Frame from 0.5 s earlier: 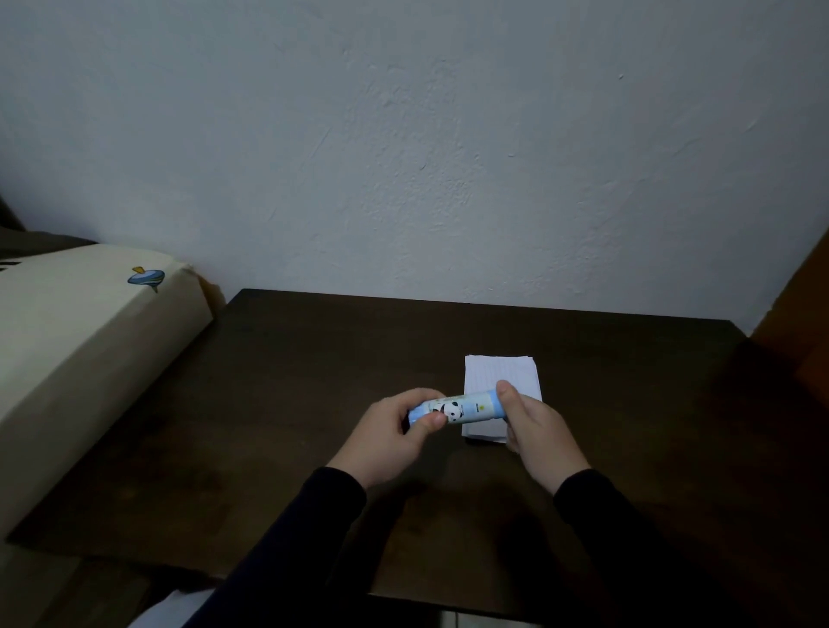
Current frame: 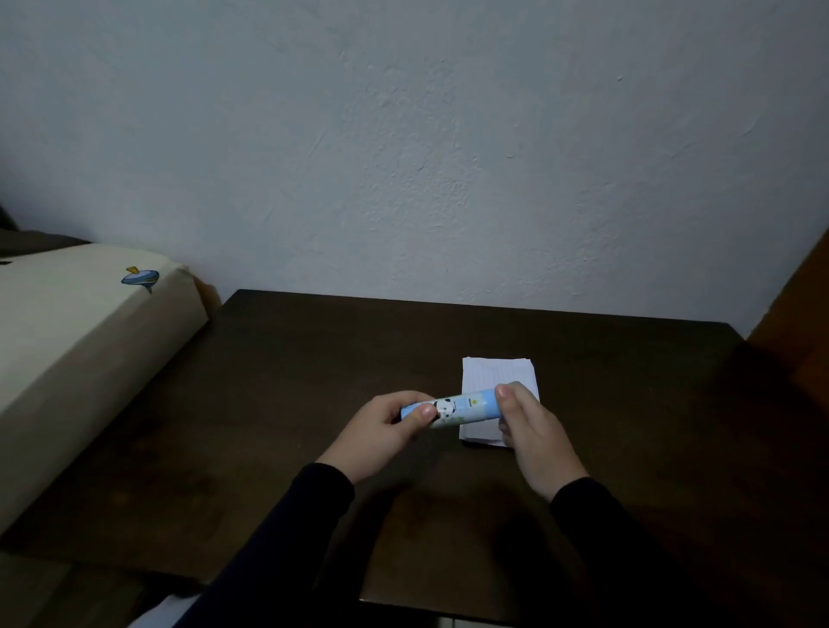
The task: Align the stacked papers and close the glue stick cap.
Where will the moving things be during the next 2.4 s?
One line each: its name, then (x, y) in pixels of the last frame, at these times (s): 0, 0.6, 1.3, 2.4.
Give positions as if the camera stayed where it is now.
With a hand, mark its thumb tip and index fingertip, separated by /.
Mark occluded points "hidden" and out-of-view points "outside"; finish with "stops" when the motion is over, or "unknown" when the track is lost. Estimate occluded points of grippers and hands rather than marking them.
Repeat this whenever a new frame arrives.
light blue panda glue stick: (456, 409) (456, 413) (464, 415) (436, 366)
left hand: (434, 404)/(446, 412) (438, 419)/(451, 397) (449, 421)/(459, 402) (447, 386)/(436, 357)
right hand: (498, 383)/(486, 407) (492, 381)/(472, 415) (499, 382)/(486, 410) (517, 394)/(534, 383)

